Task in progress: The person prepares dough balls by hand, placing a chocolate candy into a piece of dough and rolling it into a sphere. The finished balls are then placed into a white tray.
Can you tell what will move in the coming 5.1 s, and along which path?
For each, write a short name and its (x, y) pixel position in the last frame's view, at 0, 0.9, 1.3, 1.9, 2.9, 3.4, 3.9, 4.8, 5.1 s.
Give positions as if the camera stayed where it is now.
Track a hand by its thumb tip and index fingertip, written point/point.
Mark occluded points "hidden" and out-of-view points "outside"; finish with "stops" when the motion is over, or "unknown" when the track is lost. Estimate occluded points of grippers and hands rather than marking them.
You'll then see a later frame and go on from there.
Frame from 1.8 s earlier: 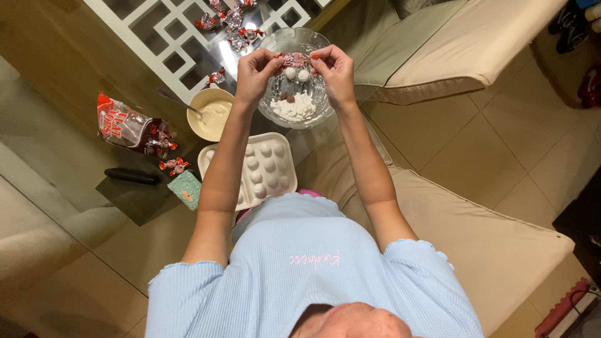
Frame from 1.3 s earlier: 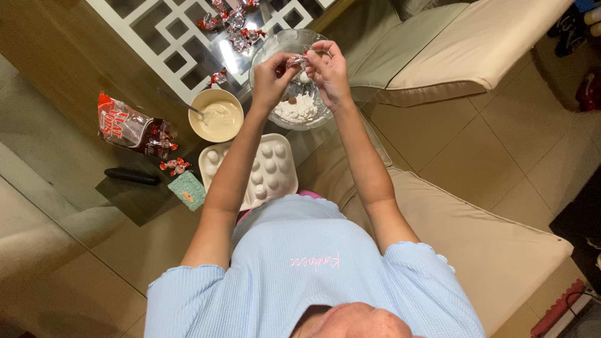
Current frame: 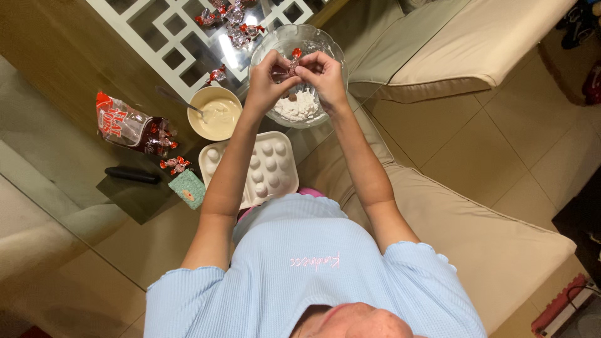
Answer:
red and silver candy wrapper: (293, 66) (289, 76) (261, 36) hidden hidden hidden hidden hidden hidden
red and silver candy wrapper: (180, 167) (180, 167) (180, 167) hidden hidden hidden hidden (295, 60) (297, 61)
left hand: (297, 77)/(285, 68) (281, 74)/(277, 72) (201, 96)/(194, 92) (182, 161)/(173, 153) (214, 111)/(204, 104) (208, 70)/(206, 66) (192, 78)/(186, 78) (281, 58)/(281, 59) (286, 56)/(280, 58)
right hand: (299, 69)/(302, 63) (295, 73)/(300, 66) (269, 39)/(271, 35) (274, 61)/(274, 53) (239, 90)/(231, 84) (314, 78)/(312, 73) (340, 86)/(338, 82) (312, 56)/(312, 67) (313, 53)/(315, 62)

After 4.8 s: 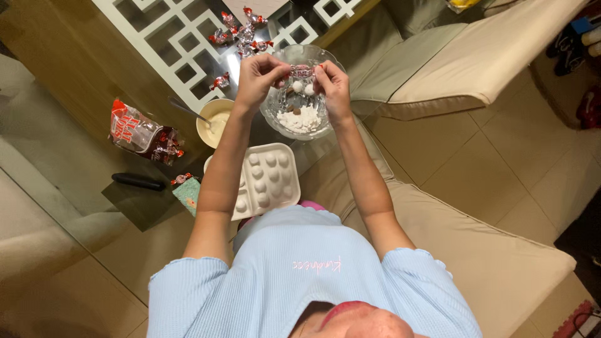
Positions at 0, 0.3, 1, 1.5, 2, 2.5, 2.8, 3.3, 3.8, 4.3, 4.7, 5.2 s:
red and silver candy wrapper: (300, 71) (302, 72) (295, 75) (291, 81) (291, 77) (252, 75) (222, 50) stops
red and silver candy wrapper: hidden hidden hidden hidden hidden hidden hidden hidden (166, 133) (237, 107) (262, 100) (278, 93)
left hand: (287, 69)/(287, 70) (292, 68)/(286, 69) (295, 78)/(291, 67) (291, 81)/(289, 73) (284, 81)/(284, 70) (253, 76)/(245, 68) (199, 101)/(188, 91) (180, 155)/(174, 144) (172, 131)/(168, 128) (225, 108)/(232, 102) (246, 97)/(249, 95) (273, 99)/(264, 99)
right hand: (317, 68)/(316, 79) (317, 65)/(319, 73) (300, 76)/(301, 71) (299, 77)/(302, 72) (297, 78)/(297, 73) (299, 88)/(302, 85) (301, 101)/(304, 93) (305, 108)/(305, 102) (301, 105)/(300, 99) (247, 113)/(247, 115) (278, 101)/(278, 110) (284, 90)/(286, 87)

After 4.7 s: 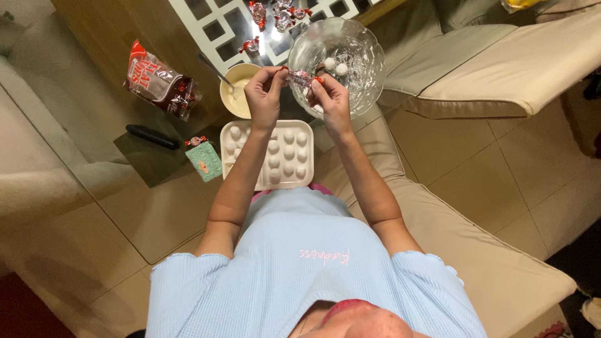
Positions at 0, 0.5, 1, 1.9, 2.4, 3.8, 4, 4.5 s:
red and silver candy wrapper: (300, 77) (318, 73) (321, 75) (312, 30) hidden hidden hidden hidden
red and silver candy wrapper: hidden hidden hidden hidden hidden (171, 74) (218, 63) (304, 61)
Flat Tops candy bag: (160, 82) (160, 82) (160, 82) (160, 82) (152, 82) (133, 42) outside outside
left hand: (284, 71)/(286, 69) (312, 79)/(302, 77) (311, 70)/(315, 64) (232, 87)/(225, 76) (195, 114)/(191, 99) (174, 75)/(169, 66) (216, 65)/(209, 49) (294, 57)/(291, 58)
right hand: (316, 82)/(313, 91) (325, 71)/(327, 68) (331, 69)/(330, 64) (322, 34)/(322, 26) (321, 53)/(320, 39) (336, 68)/(334, 59) (292, 77)/(289, 67) (313, 70)/(311, 72)

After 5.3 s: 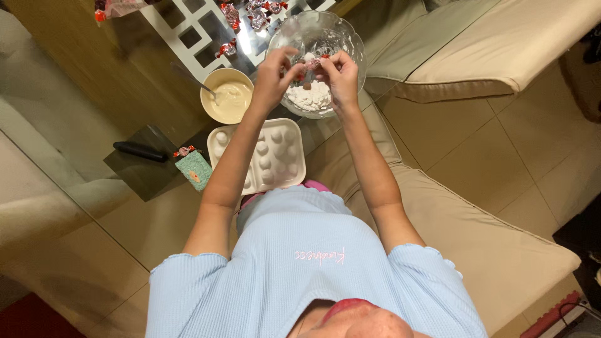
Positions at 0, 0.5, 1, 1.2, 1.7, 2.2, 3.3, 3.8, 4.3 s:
red and silver candy wrapper: (313, 65) (309, 67) (311, 65) (313, 60) (314, 55) (304, 57) hidden hidden hidden
red and silver candy wrapper: hidden hidden hidden hidden hidden hidden (296, 52) (304, 71) (305, 63)
left hand: (302, 68)/(291, 63) (302, 64)/(302, 65) (302, 60)/(306, 63) (306, 50)/(307, 53) (308, 49)/(302, 49) (297, 48)/(298, 55) (292, 47)/(301, 48) (295, 55)/(297, 60) (307, 56)/(302, 59)
right hand: (324, 58)/(327, 64) (309, 70)/(315, 66) (317, 67)/(315, 59) (320, 60)/(318, 51) (316, 61)/(315, 49) (317, 74)/(315, 51) (305, 61)/(302, 67) (318, 71)/(315, 78) (313, 68)/(316, 61)

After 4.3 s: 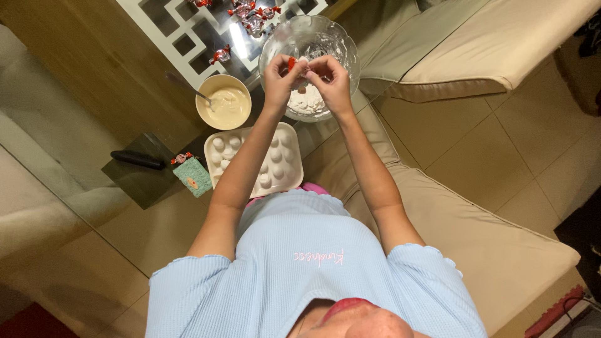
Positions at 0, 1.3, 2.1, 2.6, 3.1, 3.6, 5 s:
red and silver candy wrapper: (299, 69) (305, 61) (275, 60) (255, 59) stops
left hand: (301, 62)/(297, 65) (298, 60)/(296, 54) (249, 35)/(242, 31) (296, 116)/(299, 131) (293, 114)/(303, 124) (300, 118)/(310, 125) (284, 69)/(313, 71)
right hand: (307, 73)/(311, 66) (313, 62)/(311, 57) (323, 97)/(319, 89) (322, 104)/(321, 104) (324, 101)/(323, 99) (324, 106)/(327, 100) (305, 94)/(306, 84)

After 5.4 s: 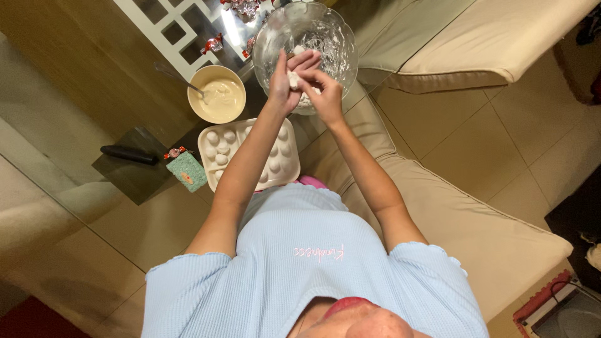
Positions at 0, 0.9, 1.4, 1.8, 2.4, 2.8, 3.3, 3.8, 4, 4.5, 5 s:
piece of white dough: (294, 80) (282, 83) (289, 80) (292, 79) (295, 77) (298, 76) (273, 68) (270, 70) (276, 72) (282, 69) (282, 73)
round brown chocolate: hidden hidden hidden hidden hidden hidden hidden (317, 60) (319, 52) (288, 67) (288, 75)
left hand: (279, 51)/(310, 51) (268, 49)/(278, 71) (271, 47)/(304, 44) (255, 51)/(288, 29) (262, 48)/(287, 23) (271, 38)/(302, 32) (239, 33)/(286, 22) (238, 37)/(279, 24) (245, 37)/(287, 25) (250, 31)/(300, 17) (249, 32)/(302, 16)
right hand: (299, 83)/(299, 73) (320, 76)/(319, 70) (318, 44)/(317, 30) (264, 66)/(271, 21) (285, 47)/(299, 9) (318, 33)/(319, 5) (310, 81)/(312, 73) (318, 66)/(319, 59) (328, 54)/(320, 48) (295, 77)/(294, 66) (291, 73)/(291, 64)

